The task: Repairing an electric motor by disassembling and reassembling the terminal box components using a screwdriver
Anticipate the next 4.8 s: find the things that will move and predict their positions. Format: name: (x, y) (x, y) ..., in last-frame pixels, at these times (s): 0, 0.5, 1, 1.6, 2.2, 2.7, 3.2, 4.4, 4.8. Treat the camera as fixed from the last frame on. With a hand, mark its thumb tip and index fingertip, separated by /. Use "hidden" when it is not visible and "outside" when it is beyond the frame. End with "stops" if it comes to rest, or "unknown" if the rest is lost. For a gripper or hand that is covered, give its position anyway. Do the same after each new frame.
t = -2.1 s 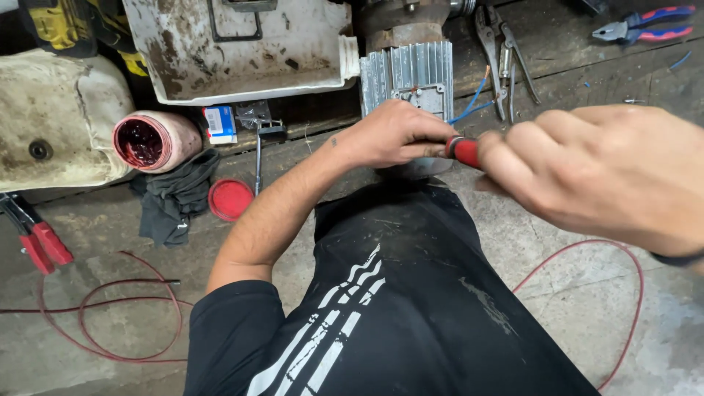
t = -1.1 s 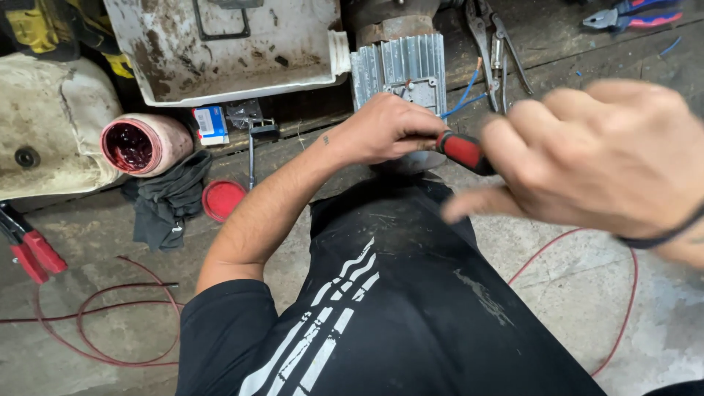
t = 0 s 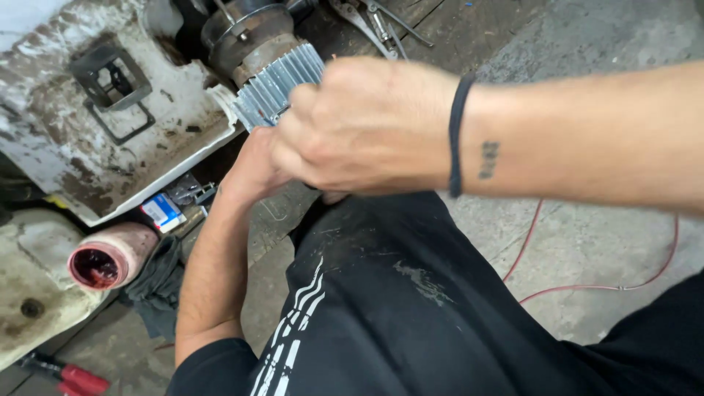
red and black screwdriver: hidden hidden hidden (459, 132) (452, 108) (409, 71) (264, 69) (276, 93) (271, 106)
left hand: (302, 154)/(304, 156) (307, 156)/(300, 154) (336, 170)/(341, 163) (402, 151)/(404, 150) (351, 178)/(345, 169) (279, 114)/(287, 108) (299, 102)/(304, 92) (300, 103)/(301, 88) (300, 111)/(307, 97)
right hand: (302, 169)/(328, 151) (316, 172)/(345, 160) (317, 182)/(340, 180) (466, 160)/(435, 154) (496, 133)/(450, 130) (478, 87)/(410, 71) (289, 63)/(270, 60) (302, 133)/(263, 97) (301, 101)/(266, 92)

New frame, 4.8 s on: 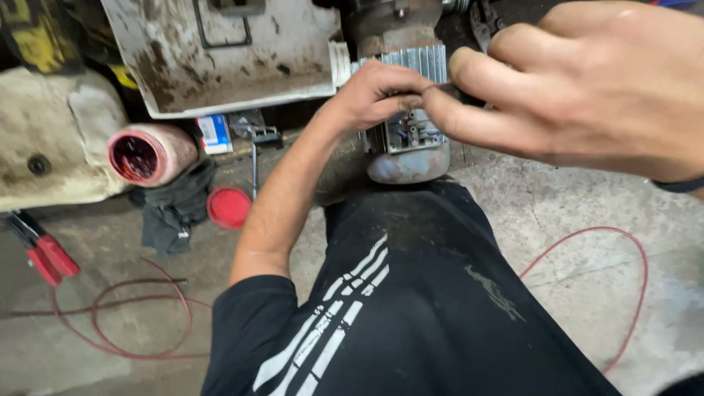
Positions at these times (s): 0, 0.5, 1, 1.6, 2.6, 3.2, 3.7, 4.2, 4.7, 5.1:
red and black screwdriver: (451, 95) (426, 104) (427, 111) (411, 111) hidden (425, 111) (423, 105) (426, 113) (424, 111) (431, 111)
left hand: (428, 104)/(436, 93) (422, 110)/(433, 101) (420, 116)/(432, 106) (417, 110)/(427, 105) (410, 107)/(424, 107) (419, 112)/(429, 108) (418, 113)/(427, 107) stops
right hand: (484, 104)/(456, 79) (469, 113)/(444, 76) (489, 99)/(483, 112) (414, 131)/(467, 118) (417, 124)/(464, 123) (474, 139)/(475, 106) (466, 125)/(466, 105) (472, 99)/(499, 111) (459, 130)/(468, 108) (426, 114)/(468, 124)

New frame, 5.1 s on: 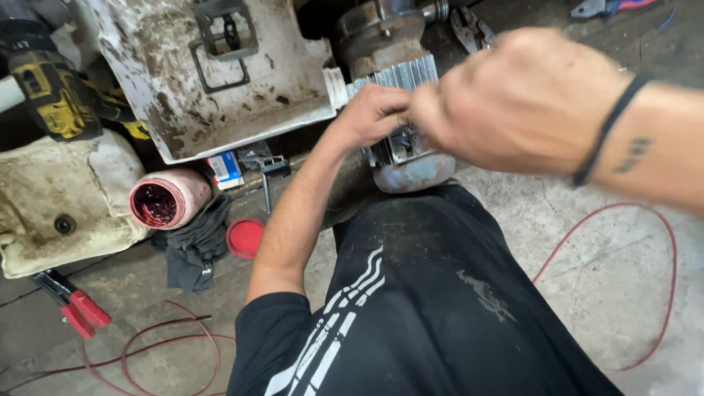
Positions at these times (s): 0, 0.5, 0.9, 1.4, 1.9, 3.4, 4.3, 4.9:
red and black screwdriver: (439, 107) (447, 105) (442, 108) (435, 112) (439, 111) (447, 115) (443, 121) (486, 118)
left hand: (421, 118)/(429, 112) (428, 117)/(439, 112) (423, 118)/(432, 110) (425, 117)/(435, 111) (425, 113)/(433, 111) (432, 119)/(441, 116) (434, 120)/(444, 119) (433, 113)/(438, 113)
right hand: (434, 111)/(477, 113) (430, 125)/(509, 116) (476, 107)/(497, 116) (477, 101)/(512, 107) (480, 105)/(474, 91) (479, 104)/(474, 85) (487, 108)/(515, 126) (477, 175)/(451, 157)

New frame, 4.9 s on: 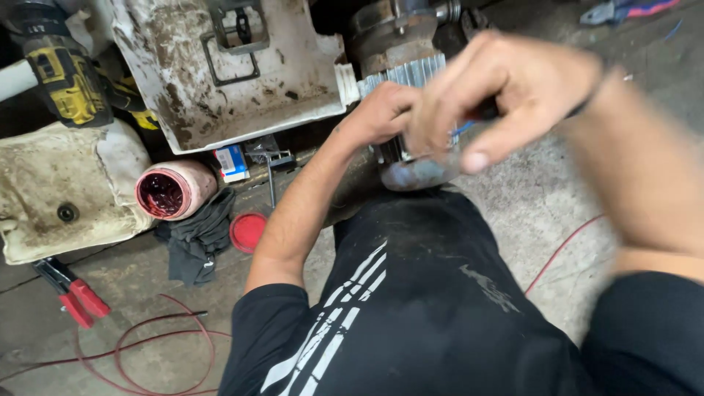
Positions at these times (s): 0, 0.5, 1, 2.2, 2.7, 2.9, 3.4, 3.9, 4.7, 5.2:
red and black screwdriver: (475, 113) (488, 104) (486, 119) (484, 98) (484, 89) (476, 88) (469, 84) (474, 107) (455, 110) (475, 135)
right hand: (465, 168)/(442, 150) (508, 104)/(460, 111) (447, 114)/(448, 130) (484, 121)/(460, 145) (491, 123)/(458, 98) (474, 131)/(451, 124) (491, 101)/(446, 98) (475, 112)/(449, 105) (479, 76)/(452, 94) (452, 91)/(454, 113)

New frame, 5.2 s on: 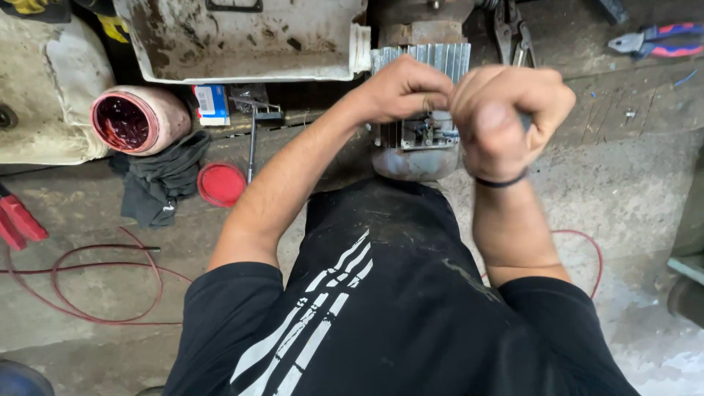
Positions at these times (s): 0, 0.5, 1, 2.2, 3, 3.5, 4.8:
red and black screwdriver: (492, 150) (507, 183) (508, 174) hidden hidden (488, 182) (502, 182)
left hand: (454, 106)/(459, 106) (445, 112)/(459, 109) (429, 147)/(451, 144) (435, 149)/(439, 141) (433, 160)/(441, 152) (439, 152)/(444, 150) (451, 159)/(462, 155)
right hand: (490, 104)/(479, 124) (568, 249)/(546, 233) (559, 217)/(500, 209) (502, 214)/(494, 215) (487, 217)/(449, 201) (483, 226)/(472, 228) (504, 208)/(492, 208)

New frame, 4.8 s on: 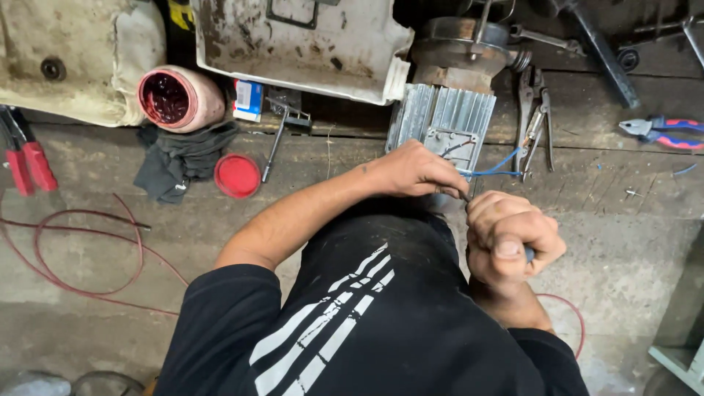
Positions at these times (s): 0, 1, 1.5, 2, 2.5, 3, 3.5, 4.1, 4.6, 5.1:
red and black screwdriver: (500, 229) (323, 157) (317, 140) (304, 153) stops
square black gasket: (293, 9) (293, 9) (293, 9) (293, 9) (293, 9) (293, 9) (293, 9) (299, 13) outside outside
left hand: (458, 198)/(468, 197) (293, 181)/(295, 171) (302, 154)/(308, 136) (304, 69)/(306, 51) outside outside outside outside outside outside
right hand: (501, 247)/(490, 247) (429, 184)/(433, 194) (434, 181)/(435, 193) (431, 180)/(430, 194) (430, 185)/(428, 194) stops

